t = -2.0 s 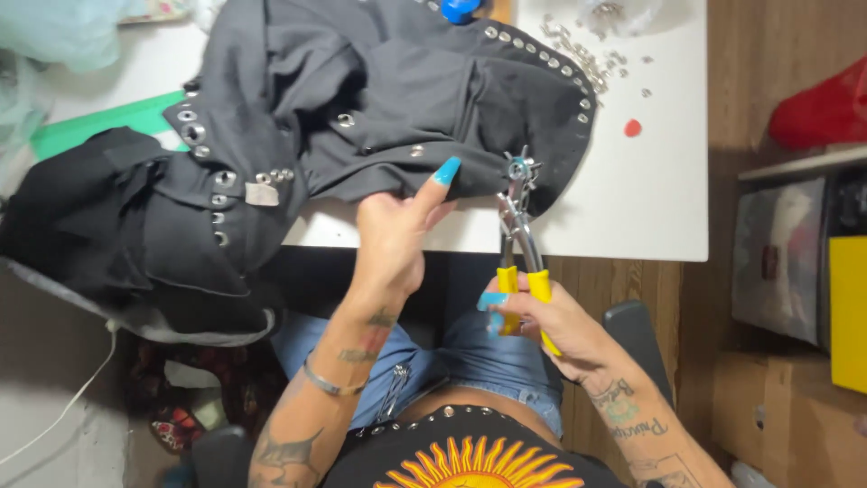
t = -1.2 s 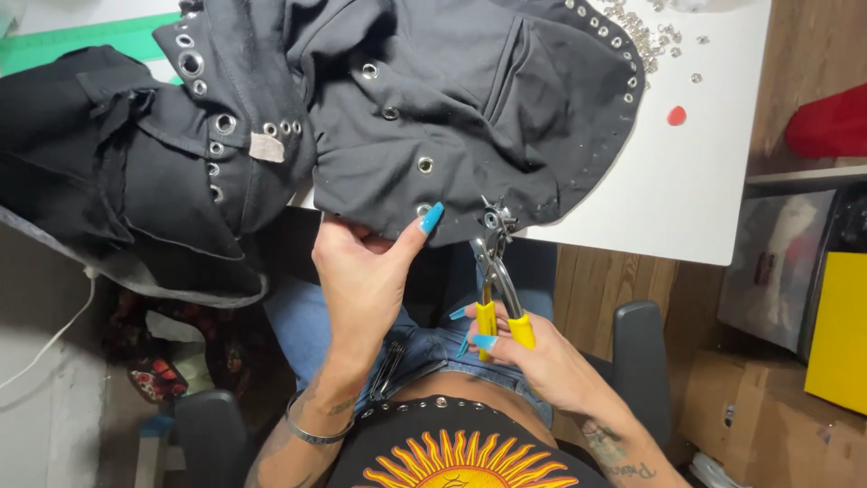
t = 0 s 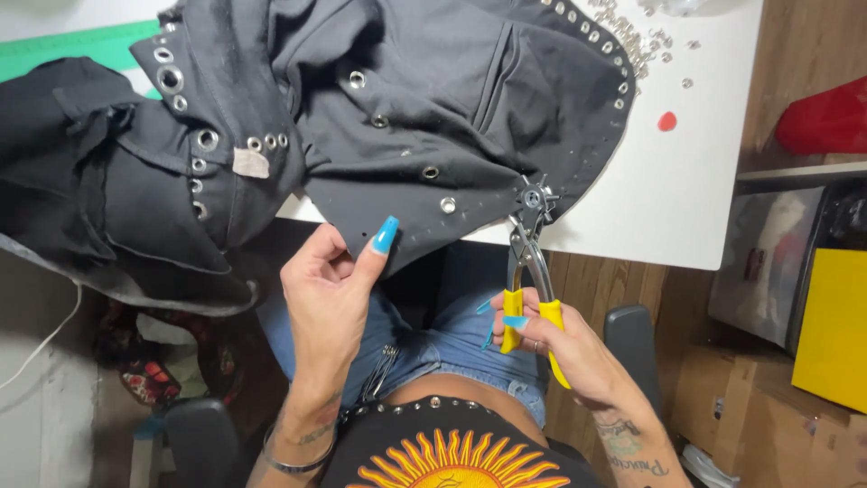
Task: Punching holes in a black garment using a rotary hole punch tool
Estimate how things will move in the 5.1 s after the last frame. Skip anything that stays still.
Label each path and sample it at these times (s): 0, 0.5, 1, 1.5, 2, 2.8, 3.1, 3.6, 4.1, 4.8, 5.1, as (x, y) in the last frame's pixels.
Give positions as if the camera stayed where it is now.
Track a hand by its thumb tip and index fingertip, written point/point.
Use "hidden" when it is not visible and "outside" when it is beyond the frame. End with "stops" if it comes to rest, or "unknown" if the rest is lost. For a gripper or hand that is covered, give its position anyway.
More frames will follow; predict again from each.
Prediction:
left hand: (388, 234)/(380, 250) (357, 227)/(358, 243) (354, 230)/(357, 229) (352, 230)/(355, 235) (352, 231)/(354, 238) (341, 249)/(345, 263) stops
right hand: (512, 319)/(491, 314) (498, 340)/(478, 349) (499, 339)/(475, 332) (498, 334)/(478, 335) (497, 337)/(477, 339) (484, 332)/(476, 355) (490, 336)/(470, 337) (488, 336)/(468, 341) stops

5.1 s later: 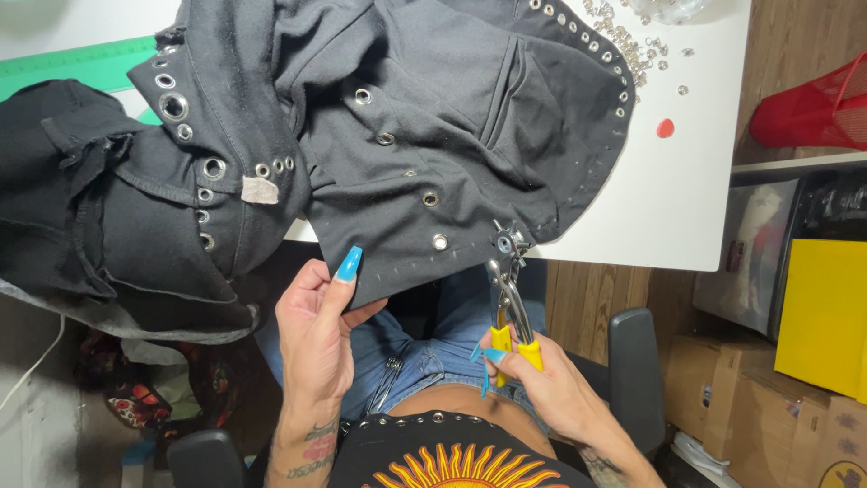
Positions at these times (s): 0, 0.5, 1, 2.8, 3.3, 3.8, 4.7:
black garment with metal eyelets: (308, 157) (310, 157) (310, 157) (314, 153) (314, 153) (314, 153) (337, 11)
left hand: (350, 268)/(353, 284) (352, 266)/(355, 282) (351, 267)/(355, 282) (612, 309)/(574, 324) (578, 306)/(531, 291) (354, 262)/(341, 270) (291, 9)/outside
right hand: (500, 352)/(480, 359) (501, 353)/(480, 357) (501, 352)/(491, 374) (469, 340)/(472, 342) (508, 350)/(516, 355) (567, 337)/(575, 347) (509, 330)/(515, 344)

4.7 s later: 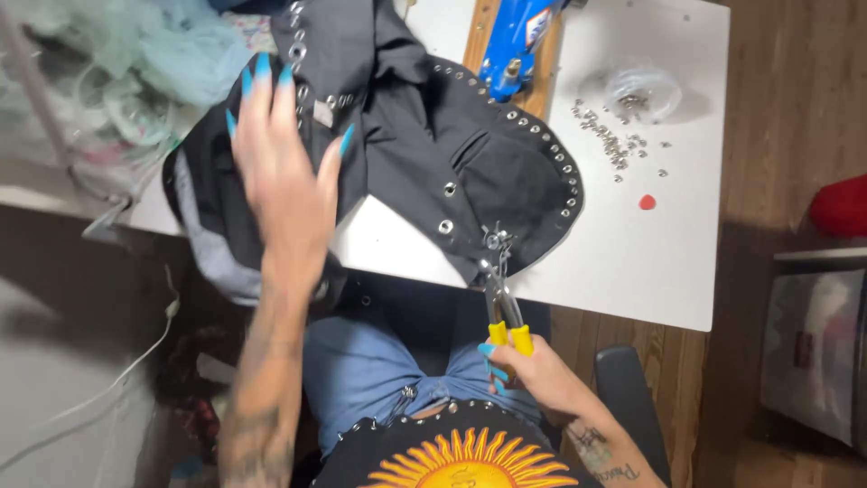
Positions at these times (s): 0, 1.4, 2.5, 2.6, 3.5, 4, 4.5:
black garment with metal eyelets: (368, 133) (317, 127) (309, 116) (308, 128) (271, 134) (280, 132) (287, 128)
left hand: (344, 132)/(286, 84) (421, 118)/(416, 106) (322, 143)/(328, 157) (314, 180)/(330, 197) (348, 155)/(369, 105) (356, 133)/(366, 134) (388, 192)/(400, 172)
right hand: (485, 350)/(490, 363) (598, 383)/(557, 362) (538, 373)/(498, 355) (528, 384)/(493, 363) (512, 374)/(483, 373) (492, 355)/(478, 378) (498, 338)/(487, 366)

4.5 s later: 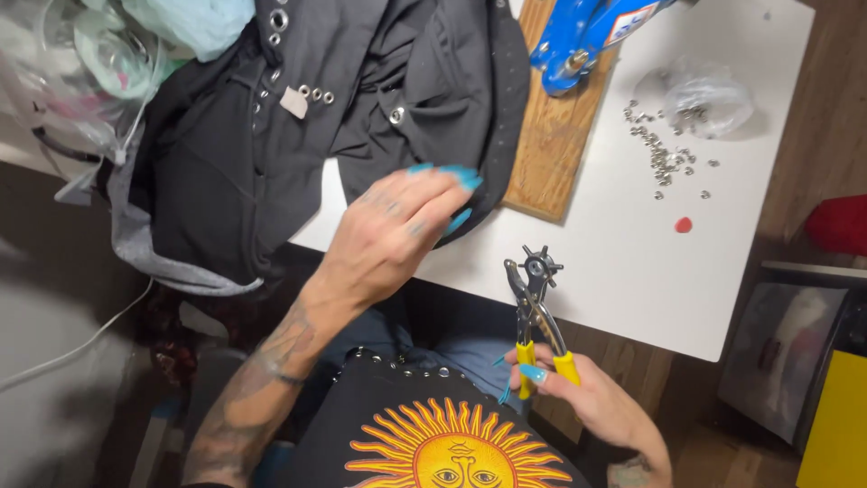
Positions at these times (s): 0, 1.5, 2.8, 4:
black garment with metal eyelets: (332, 115) (324, 142) (310, 133) (298, 128)
left hand: (448, 214)/(465, 192) (310, 249)/(305, 275) (388, 249)/(389, 254) (365, 258)/(376, 249)
right hand: (532, 372)/(512, 392) (481, 364)/(463, 362) (472, 355)/(458, 345) (446, 335)/(432, 341)

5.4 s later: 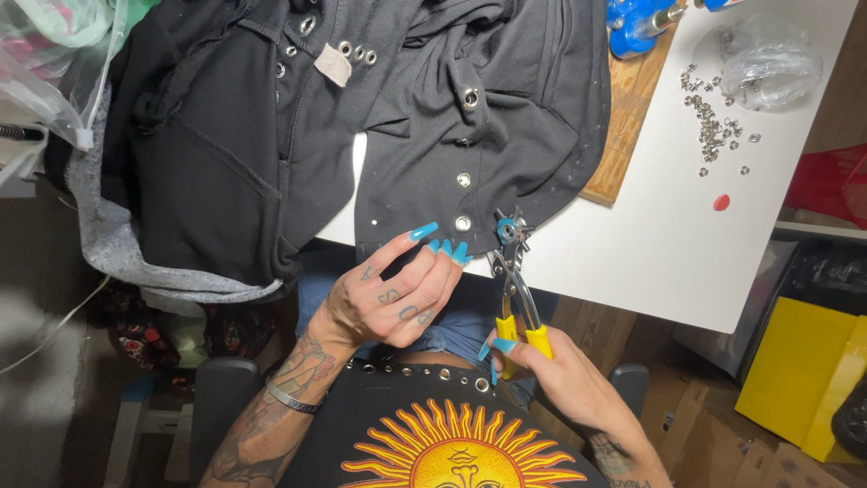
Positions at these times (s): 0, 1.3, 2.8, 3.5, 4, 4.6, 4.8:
left hand: (451, 279)/(459, 268) (458, 274)/(459, 267) (566, 356)/(541, 342) (418, 256)/(454, 302) (406, 260)/(446, 289) (393, 258)/(441, 285) (391, 258)/(439, 285)
right hand: (503, 341)/(503, 371) (501, 345)/(484, 350) (484, 355)/(481, 355) (515, 380)/(489, 355) (498, 376)/(473, 361) (492, 374)/(470, 371) (491, 373)/(468, 361)

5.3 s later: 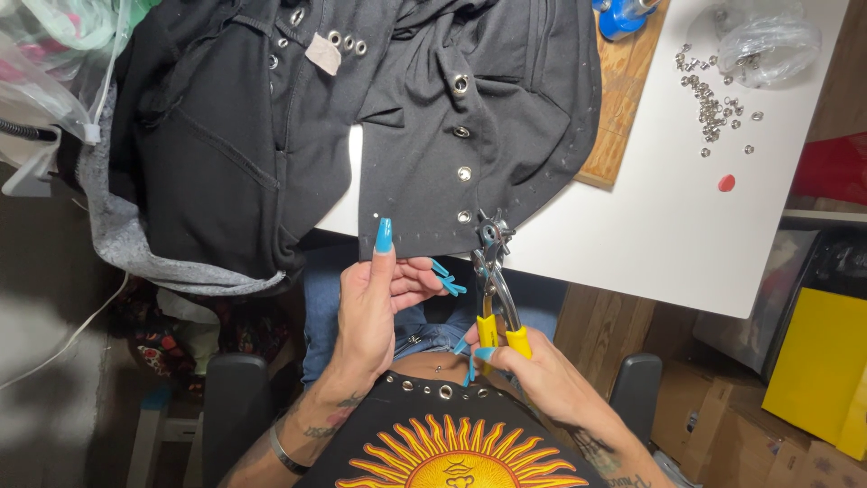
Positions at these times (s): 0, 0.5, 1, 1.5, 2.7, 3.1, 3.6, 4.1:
left hand: (384, 241)/(431, 268) (384, 240)/(431, 265) (384, 239)/(432, 264) (383, 241)/(433, 266) (523, 324)/(505, 308) (409, 247)/(434, 271) (407, 249)/(424, 267) (397, 247)/(413, 265)
right hand: (491, 350)/(468, 347) (490, 350)/(467, 345) (488, 346)/(465, 342) (484, 342)/(475, 356) (476, 356)/(467, 355) (491, 357)/(462, 330) (484, 372)/(461, 372) (484, 359)/(460, 360)

